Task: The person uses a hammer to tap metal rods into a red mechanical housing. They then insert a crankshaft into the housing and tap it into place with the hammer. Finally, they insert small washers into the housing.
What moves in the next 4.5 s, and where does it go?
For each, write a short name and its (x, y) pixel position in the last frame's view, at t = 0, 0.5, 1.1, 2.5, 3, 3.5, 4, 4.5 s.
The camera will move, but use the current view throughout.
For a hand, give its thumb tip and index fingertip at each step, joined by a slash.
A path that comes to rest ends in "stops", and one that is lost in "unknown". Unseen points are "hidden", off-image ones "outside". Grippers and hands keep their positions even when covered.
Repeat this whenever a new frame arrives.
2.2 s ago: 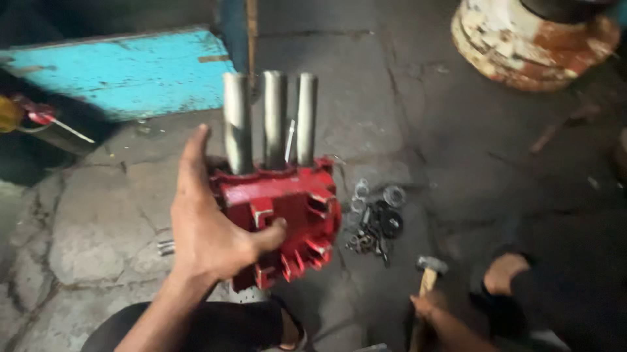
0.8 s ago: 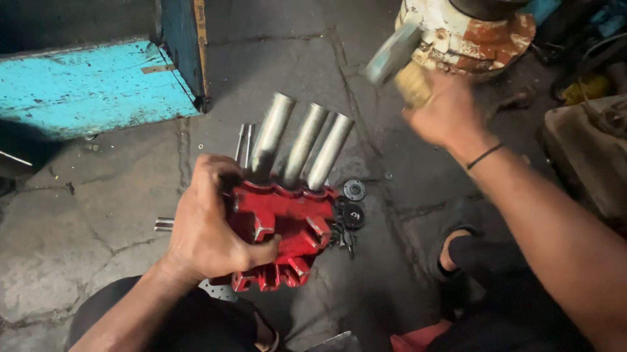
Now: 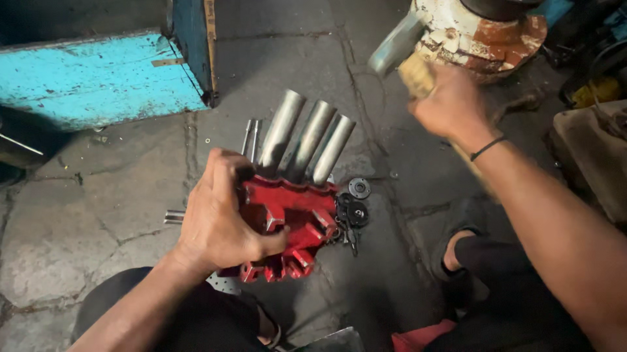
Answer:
red pump housing with three steel rods: (280, 217) (279, 219) (279, 213) (275, 218) (276, 217) (273, 214) (288, 154) (282, 137)
wooden-handled hammer: (433, 100) (418, 121) (435, 101) (403, 131) (414, 119) (420, 110) (392, 152) (375, 142)
left hand: (284, 226)/(247, 168) (284, 230)/(250, 166) (282, 223)/(247, 164) (280, 223)/(243, 163) (282, 225)/(244, 163) (268, 204)/(240, 164) (216, 130)/(240, 139) (231, 131)/(278, 136)
right hand: (408, 101)/(410, 78) (400, 130)/(399, 110) (404, 95)/(412, 78) (382, 137)/(379, 115) (396, 125)/(388, 102) (402, 116)/(407, 95) (371, 123)/(365, 117) (354, 111)/(344, 100)

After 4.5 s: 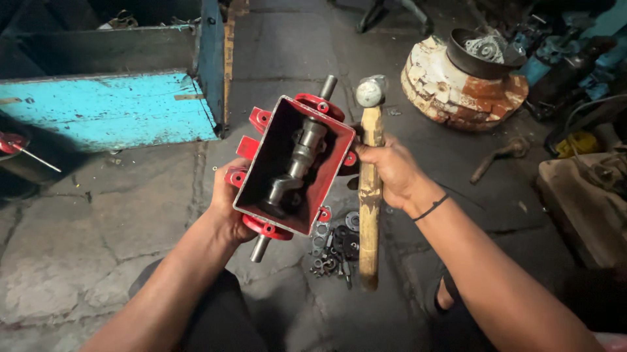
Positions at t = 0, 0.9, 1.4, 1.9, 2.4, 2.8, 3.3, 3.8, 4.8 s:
red pump housing with three steel rods: (294, 166) (307, 190) (303, 182) (328, 168) (308, 161) (307, 146) (262, 142) (258, 146) (257, 149)
wooden-handled hammer: (370, 174) (397, 235) (383, 226) (406, 221) (351, 212) (368, 207) (508, 137) (503, 112) (467, 138)
left hand: (254, 159)/(291, 166) (295, 172)/(246, 122) (259, 134)/(250, 137) (233, 137)/(259, 182) (246, 159)/(320, 153) (235, 151)/(308, 131) (207, 152)/(248, 127) (208, 160)/(238, 134) (210, 159)/(227, 146)
right hand: (354, 148)/(345, 140) (393, 210)/(382, 204) (375, 166)/(363, 170) (411, 147)/(400, 154) (346, 160)/(354, 153) (331, 194)/(353, 174) (503, 101)/(527, 87) (470, 105)/(491, 92) (438, 132)/(452, 125)

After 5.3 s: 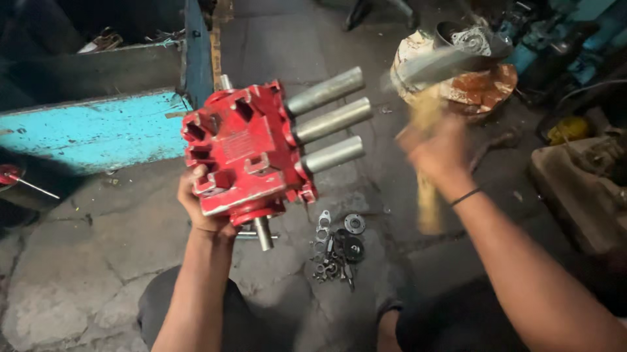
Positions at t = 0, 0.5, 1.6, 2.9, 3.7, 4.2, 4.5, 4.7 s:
red pump housing with three steel rods: (245, 153) (239, 154) (309, 168) (254, 161) (254, 166) (246, 159) stops
wooden-handled hammer: (429, 132) (418, 142) (365, 185) (438, 161) (424, 148) (436, 137) (450, 145) (442, 139)
left hand: (195, 166)/(218, 139) (192, 172)/(214, 150) (322, 195)/(233, 124) (212, 174)/(220, 141) (199, 189)/(215, 170) (188, 186)/(206, 173) (198, 183)/(213, 176) (193, 184)/(209, 176)
right hand: (404, 129)/(414, 127) (403, 152)/(408, 130) (370, 160)/(353, 160) (411, 142)/(417, 137) (402, 137)/(410, 122) (419, 130)/(432, 107) (462, 109)/(466, 101) (416, 138)/(428, 115)

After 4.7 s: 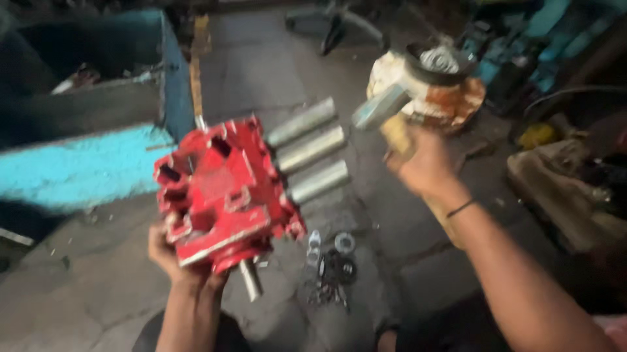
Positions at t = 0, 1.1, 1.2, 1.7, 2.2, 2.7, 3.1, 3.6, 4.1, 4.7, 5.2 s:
red pump housing with three steel rods: (223, 191) (217, 189) (208, 195) (213, 196) (216, 197) (217, 206) (242, 201) (302, 215) (262, 219) (239, 237) (242, 239)
wooden-handled hammer: (411, 156) (432, 156) (476, 154) (410, 164) (397, 184) (386, 181) (407, 190) (364, 229) (365, 206) (321, 237) (315, 269)
left hand: (164, 222)/(181, 212) (160, 220)/(179, 202) (155, 225)/(177, 204) (153, 221)/(168, 219) (156, 222)/(174, 216) (165, 231)/(178, 208) (248, 232)/(175, 176) (304, 264)/(258, 198) (269, 247)/(215, 200) (196, 249)/(191, 229) (204, 267)/(179, 204)
right hand: (387, 156)/(396, 134) (406, 150)/(418, 134) (469, 124)/(479, 119) (385, 161)/(393, 143) (373, 175)/(383, 150) (407, 127)/(411, 129) (401, 156)/(403, 159) (357, 176)/(343, 184) (354, 160)/(350, 171) (290, 205)/(287, 208) (292, 280)/(291, 254)

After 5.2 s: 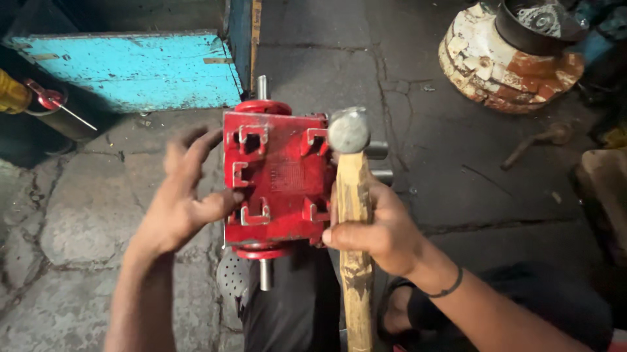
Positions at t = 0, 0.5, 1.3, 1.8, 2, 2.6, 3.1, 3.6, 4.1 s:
red pump housing with three steel rods: (282, 180) (253, 181) (241, 177) (246, 182) (239, 178) (202, 190) (208, 183) (216, 178) (214, 181)
wooden-handled hammer: (355, 230) (320, 239) (344, 257) (430, 208) (438, 207) (388, 182) (384, 176) (408, 179) (410, 182)
left hand: (238, 200)/(221, 127) (197, 162)/(238, 145) (192, 153)/(206, 142) (215, 150)/(213, 136) (212, 155)/(205, 151) (177, 185)/(178, 177) (183, 179)/(184, 169) (186, 178)/(186, 165) (187, 179)/(186, 164)
right hand: (328, 235)/(331, 207) (306, 269)/(294, 162) (338, 295)/(308, 243) (402, 175)/(414, 175) (422, 167)/(427, 166) (370, 174)/(380, 163) (367, 173)/(382, 153) (394, 162)/(404, 157) (398, 164)/(408, 159)

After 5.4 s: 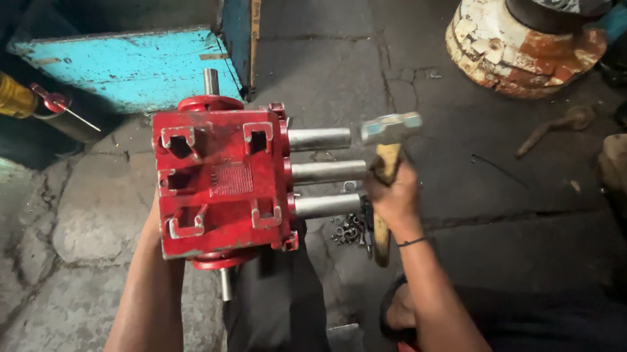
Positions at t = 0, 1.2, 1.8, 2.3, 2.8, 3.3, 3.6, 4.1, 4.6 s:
wooden-handled hammer: (385, 178) (379, 182) (377, 178) (372, 179) (377, 185) (381, 183) (394, 195) (384, 199) (378, 199)
left hand: (191, 188)/(190, 166) (195, 174)/(200, 157) (193, 177)/(196, 161) (196, 181)/(200, 165) (197, 184)/(201, 168) (196, 196)/(194, 173) (195, 182)/(195, 162) (191, 178)/(195, 160) (187, 181)/(192, 167)
right hand: (369, 172)/(375, 166) (358, 174)/(364, 165) (361, 174)/(366, 166) (355, 176)/(359, 167) (356, 173)/(363, 167) (363, 177)/(369, 169) (373, 185)/(383, 180) (365, 191)/(371, 189) (365, 194)/(368, 192)

